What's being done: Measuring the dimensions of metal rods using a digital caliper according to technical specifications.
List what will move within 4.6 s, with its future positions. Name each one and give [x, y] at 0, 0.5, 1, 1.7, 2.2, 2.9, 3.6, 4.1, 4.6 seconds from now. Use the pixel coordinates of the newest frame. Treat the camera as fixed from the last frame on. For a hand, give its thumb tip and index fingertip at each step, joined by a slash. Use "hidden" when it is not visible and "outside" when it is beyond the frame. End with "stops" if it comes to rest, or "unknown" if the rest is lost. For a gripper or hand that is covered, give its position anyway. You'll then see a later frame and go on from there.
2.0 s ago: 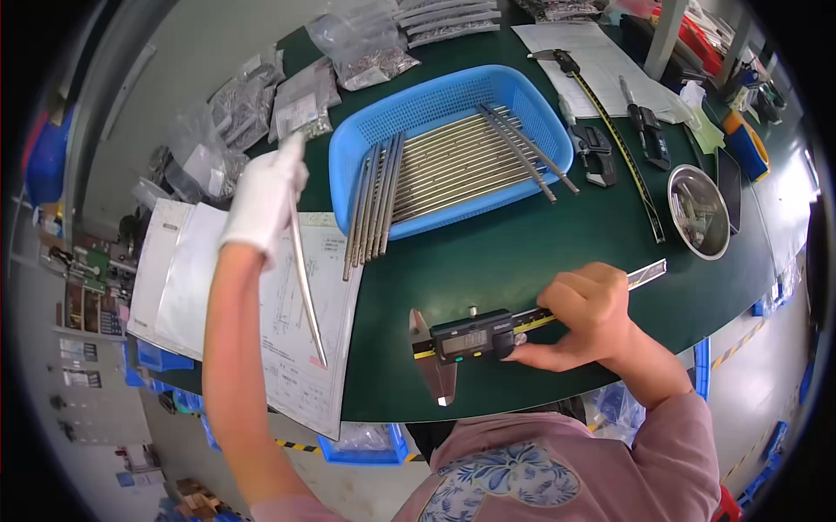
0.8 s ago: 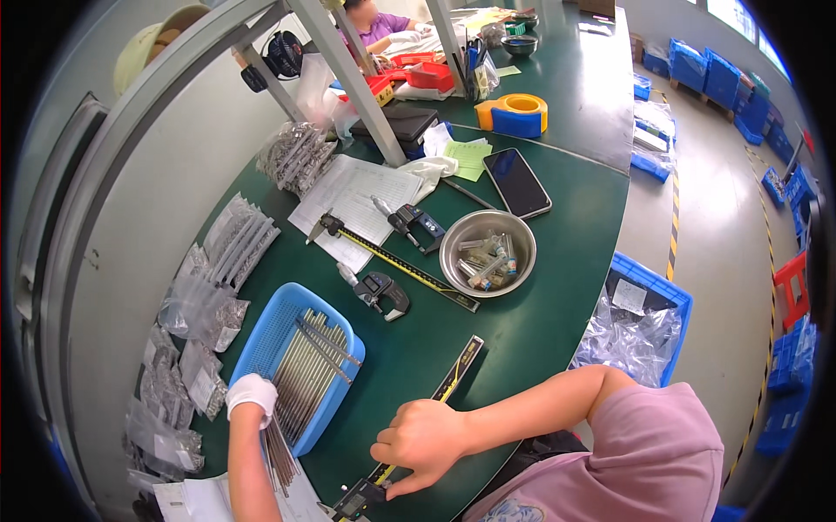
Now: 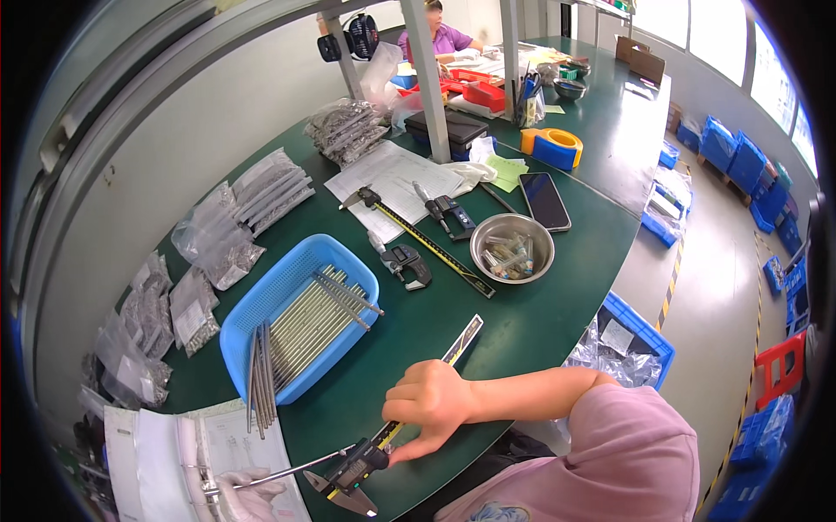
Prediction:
digital caliper: [358, 466] [359, 460] [373, 405] [316, 429] [316, 449] [327, 449] stops
metal rod: [295, 470] [311, 495] [338, 480] [357, 475] [352, 483] stops
left hand: [218, 477]/[240, 475] [266, 521]/[277, 502] [325, 492]/[334, 479] [347, 485]/[352, 472] [342, 492]/[347, 480] stops
right hand: [390, 454]/[401, 416] [394, 449]/[400, 412] [391, 425]/[384, 379] [330, 439]/[315, 410] [333, 454]/[286, 419] [339, 443]/[303, 423] [338, 452]/[307, 429] [337, 456]/[310, 430] [335, 456]/[322, 427]

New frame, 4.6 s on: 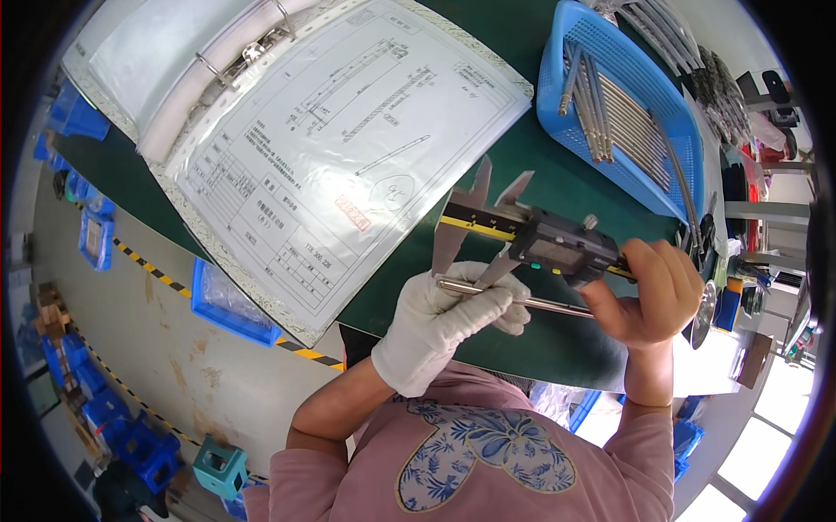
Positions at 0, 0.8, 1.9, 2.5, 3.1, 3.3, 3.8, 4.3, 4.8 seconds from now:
digital caliper: [559, 248] [553, 248] [543, 249] [679, 246] [604, 257] [582, 264] [579, 262] [621, 258] [591, 258]
metal rod: [522, 301] [522, 299] [520, 298] [511, 302] [506, 298] [509, 296] [506, 287] [529, 305] [515, 300]
right hand: [575, 271]/[628, 250] [581, 269]/[619, 240] [564, 280]/[625, 252] [660, 283]/[696, 234] [609, 271]/[644, 222] [595, 274]/[630, 223] [596, 276]/[621, 225] [614, 288]/[662, 225] [609, 276]/[632, 224]

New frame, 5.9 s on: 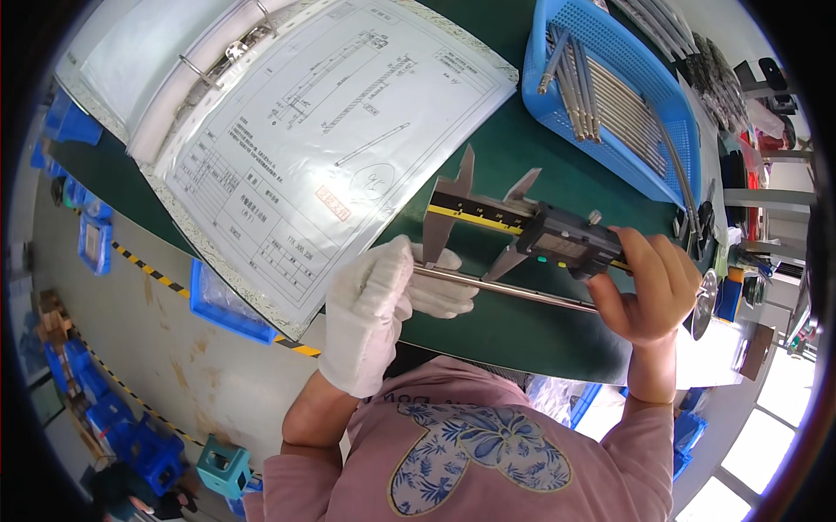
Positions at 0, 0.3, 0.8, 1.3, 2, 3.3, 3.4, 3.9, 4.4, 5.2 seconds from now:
digital caliper: [567, 241] [561, 238] [535, 226] [530, 221] [572, 218] [581, 237] [579, 237] [577, 233] [575, 234] [537, 223]
metal rod: [499, 288] [498, 285] [485, 281] [469, 279] [472, 273] [474, 277] [475, 277] [470, 273] [471, 272] [452, 269]
left hand: [391, 237]/[442, 260] [385, 235]/[436, 258] [365, 237]/[431, 256] [461, 280]/[471, 257] [464, 275]/[471, 255] [443, 263]/[460, 258] [442, 264]/[458, 257] [433, 261]/[451, 253] [437, 262]/[452, 252] [450, 269]/[464, 254]
right hand: [588, 266]/[622, 226] [581, 266]/[622, 239] [563, 257]/[605, 236] [558, 249]/[602, 224] [581, 244]/[614, 206] [614, 263]/[632, 206] [615, 259]/[634, 201] [612, 265]/[630, 192] [594, 261]/[627, 206] [569, 255]/[604, 219]

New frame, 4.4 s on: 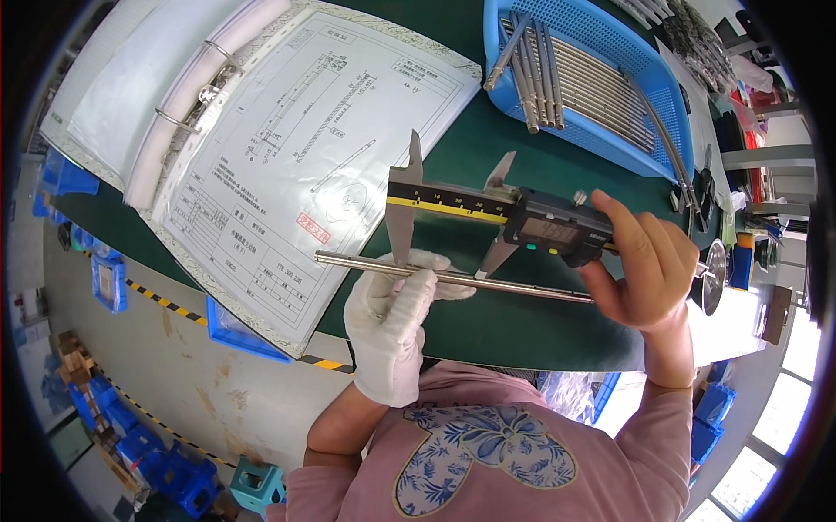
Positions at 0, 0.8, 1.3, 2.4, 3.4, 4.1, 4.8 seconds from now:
digital caliper: [556, 227] [515, 221] [516, 210] [509, 202] [586, 234] [573, 234] [540, 227]
metal rod: [455, 278] [437, 276] [443, 273] [433, 272] [438, 278] [436, 278] [424, 276]
left hand: [419, 272]/[434, 260] [434, 277]/[448, 260] [433, 270]/[444, 255] [437, 275]/[448, 258] [398, 268]/[425, 255] [399, 270]/[424, 255] [422, 276]/[447, 262]
right hand: [581, 251]/[607, 190] [554, 248]/[584, 207] [551, 240]/[581, 200] [538, 233]/[566, 196] [598, 254]/[627, 205] [594, 256]/[623, 209] [577, 253]/[609, 221]

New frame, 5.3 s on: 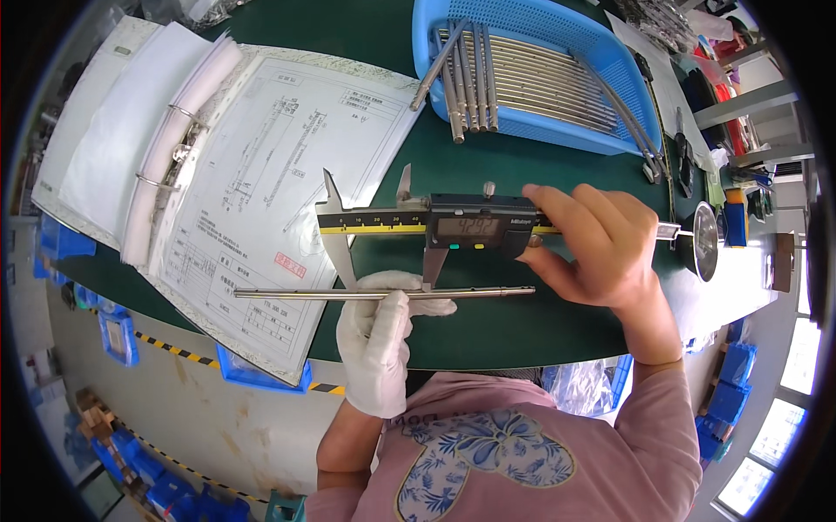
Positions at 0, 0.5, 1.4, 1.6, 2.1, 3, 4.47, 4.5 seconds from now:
digital caliper: [477, 224] [559, 226] [537, 230] [532, 230] [514, 231] [534, 210] stops
metal rod: [385, 295] [380, 296] [381, 298] [380, 298] [384, 297] [378, 290] [366, 295] [368, 295]
right hand: [529, 240]/[543, 194] [577, 250]/[611, 207] [562, 252]/[610, 214] [559, 250]/[610, 215] [558, 246]/[607, 226] [548, 235]/[600, 207] [551, 222]/[573, 169] [552, 223]/[574, 170]

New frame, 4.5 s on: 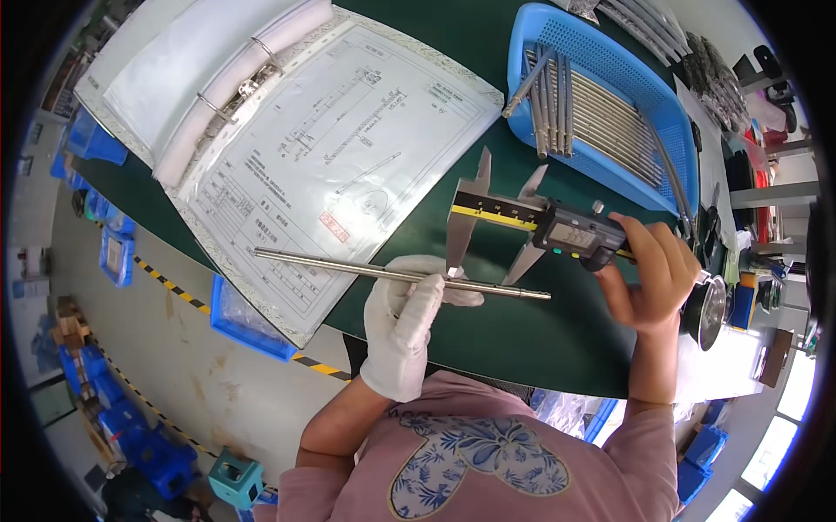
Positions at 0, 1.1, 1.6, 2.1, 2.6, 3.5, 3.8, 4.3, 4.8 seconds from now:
digital caliper: [577, 235] [557, 248] [564, 250] [589, 305] [541, 297] [534, 301] [566, 315] [509, 336] [510, 334]
metal rod: [405, 277] [409, 282] [403, 282] [384, 283] [379, 280] [391, 278] [370, 301] [322, 328] [253, 388]
left hand: [431, 277]/[447, 264] [421, 285]/[438, 272] [462, 291]/[467, 278] [457, 281]/[459, 266] [436, 267]/[440, 257] [455, 266]/[466, 257] [438, 275]/[450, 260] [387, 297]/[391, 278] [252, 381]/[284, 371]
right hand: [591, 256]/[623, 214] [585, 267]/[621, 242] [579, 272]/[617, 246] [595, 313]/[636, 286] [548, 305]/[576, 266] [541, 313]/[594, 282] [565, 322]/[616, 293] [525, 338]/[574, 308] [525, 339]/[565, 308]

